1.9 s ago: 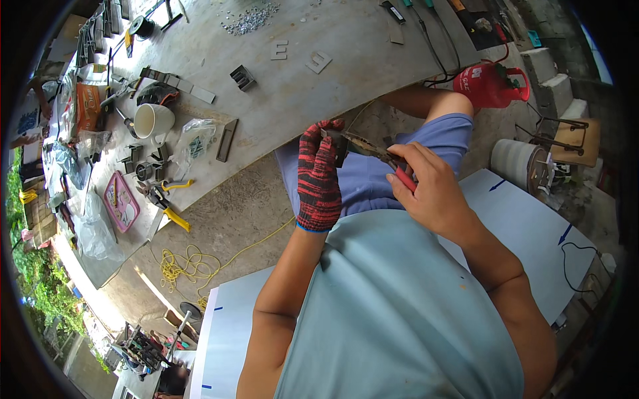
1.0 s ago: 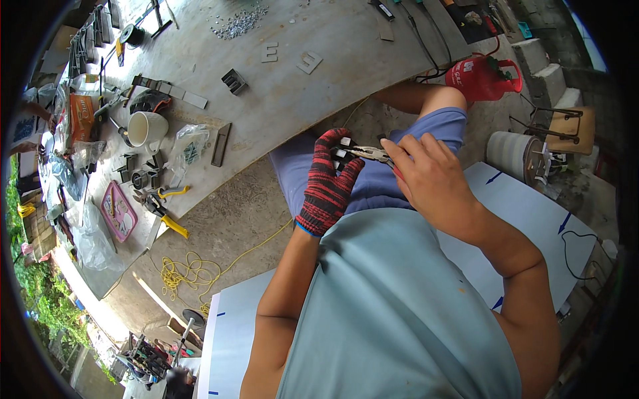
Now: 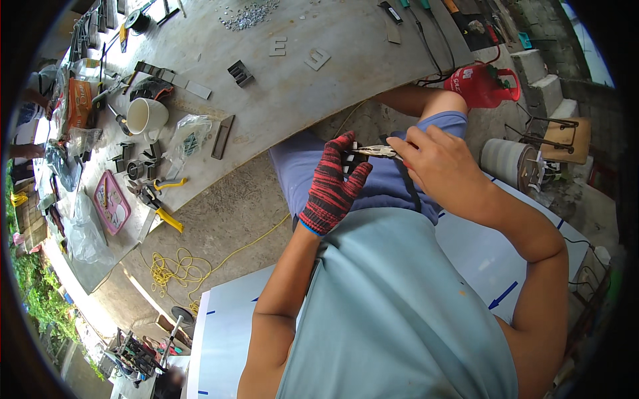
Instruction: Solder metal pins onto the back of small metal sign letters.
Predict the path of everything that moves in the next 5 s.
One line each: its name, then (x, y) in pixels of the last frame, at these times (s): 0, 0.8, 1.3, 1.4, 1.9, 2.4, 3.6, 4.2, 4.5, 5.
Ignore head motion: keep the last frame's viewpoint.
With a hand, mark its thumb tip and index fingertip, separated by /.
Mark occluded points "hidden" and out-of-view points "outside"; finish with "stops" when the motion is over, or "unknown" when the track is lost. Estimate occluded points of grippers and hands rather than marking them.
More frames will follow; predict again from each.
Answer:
red-handled needle-nose pliers: (386, 152) (393, 156) (392, 156) (392, 156) (392, 157) (390, 156) (376, 130) (380, 72) (347, 61) (354, 60)
hollow metal letter E: (353, 158) (358, 153) (354, 154) (353, 155) (351, 149) (343, 143) (371, 154) (328, 133) (316, 123) (350, 117)
left hand: (369, 169)/(353, 137) (364, 156)/(353, 119) (366, 156)/(351, 129) (364, 153)/(351, 128) (364, 147)/(351, 125) (357, 144)/(344, 121) (358, 147)/(366, 128) (312, 127)/(318, 106) (296, 121)/(303, 98) (329, 122)/(323, 87)
right hand: (414, 161)/(401, 141) (405, 171)/(400, 156) (403, 172)/(398, 160) (403, 172)/(398, 160) (399, 172)/(393, 170) (401, 172)/(397, 166) (382, 149)/(379, 120) (383, 87)/(387, 67) (353, 75)/(352, 53) (354, 140)/(363, 88)

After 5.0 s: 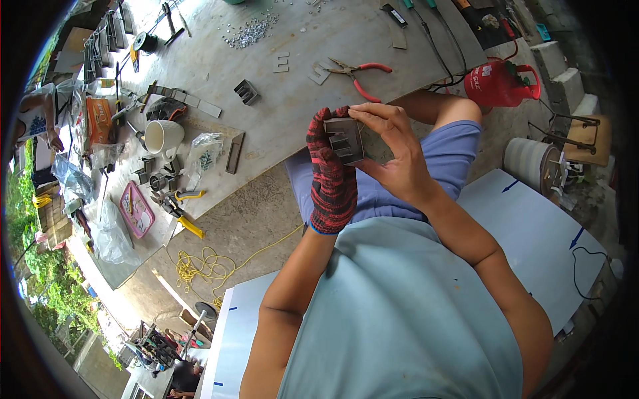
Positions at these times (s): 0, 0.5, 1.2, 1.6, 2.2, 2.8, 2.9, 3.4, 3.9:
hollow metal letter E: (344, 141) (357, 153) (349, 159) (333, 149) (351, 157) (354, 147) (353, 146) (345, 116) (323, 104)
left hand: (320, 150)/(320, 109) (362, 182)/(332, 124) (359, 179)/(328, 138) (348, 174)/(307, 131) (331, 177)/(317, 145) (332, 164)/(326, 149) (332, 163)/(328, 147) (312, 146)/(307, 138) (298, 139)/(296, 135)
right hand: (351, 163)/(354, 113) (372, 165)/(365, 127) (366, 167)/(346, 133) (362, 179)/(361, 120) (375, 168)/(372, 137) (375, 157)/(367, 124) (374, 154)/(366, 123) (349, 105)/(349, 100) (323, 97)/(319, 86)

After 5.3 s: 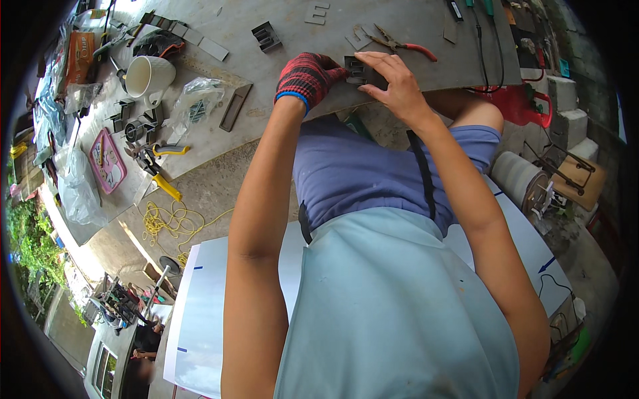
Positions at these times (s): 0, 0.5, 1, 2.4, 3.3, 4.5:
left hand: (346, 72)/(336, 71) (345, 73)/(333, 72) (345, 74)/(333, 71) (335, 76)/(323, 78) (341, 73)/(328, 75) (342, 78)/(329, 81)
right hand: (363, 86)/(358, 54) (362, 88)/(359, 55) (362, 90)/(359, 54) (370, 137)/(372, 119) (374, 138)/(374, 123) outside

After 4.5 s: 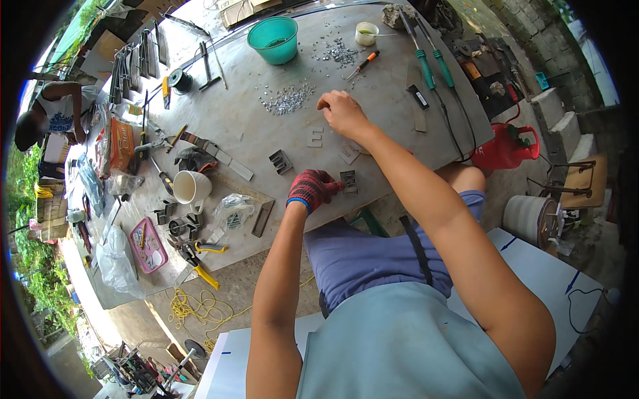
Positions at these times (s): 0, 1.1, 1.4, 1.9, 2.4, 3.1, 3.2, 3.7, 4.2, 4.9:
right hand: (324, 109)/(320, 107) (305, 99)/(302, 101) (306, 105)/(304, 101) (304, 105)/(302, 102) (308, 100)/(307, 95) (312, 115)/(311, 113) (326, 137)/(327, 134) (349, 189)/(350, 186) (349, 185)/(352, 179) (344, 178)/(344, 172)

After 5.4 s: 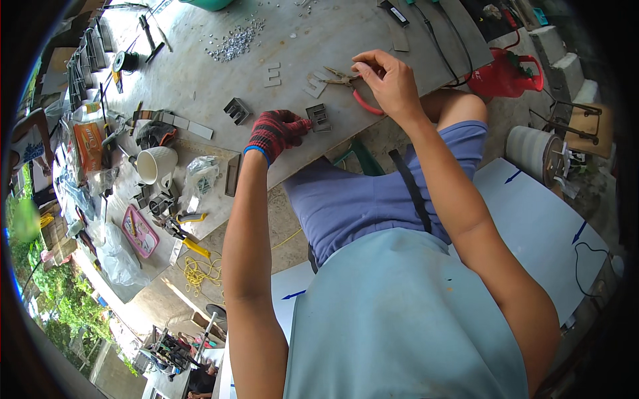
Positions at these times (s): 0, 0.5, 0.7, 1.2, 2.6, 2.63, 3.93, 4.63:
thin white flux applicator: hidden hidden hidden outside (336, 127) (335, 127) (327, 117) hidden
right hand: (356, 65)/(354, 61) (358, 5)/(361, 3) outside outside (343, 127)/(340, 118) (342, 127)/(339, 118) (325, 119)/(324, 112) (322, 114)/(322, 109)

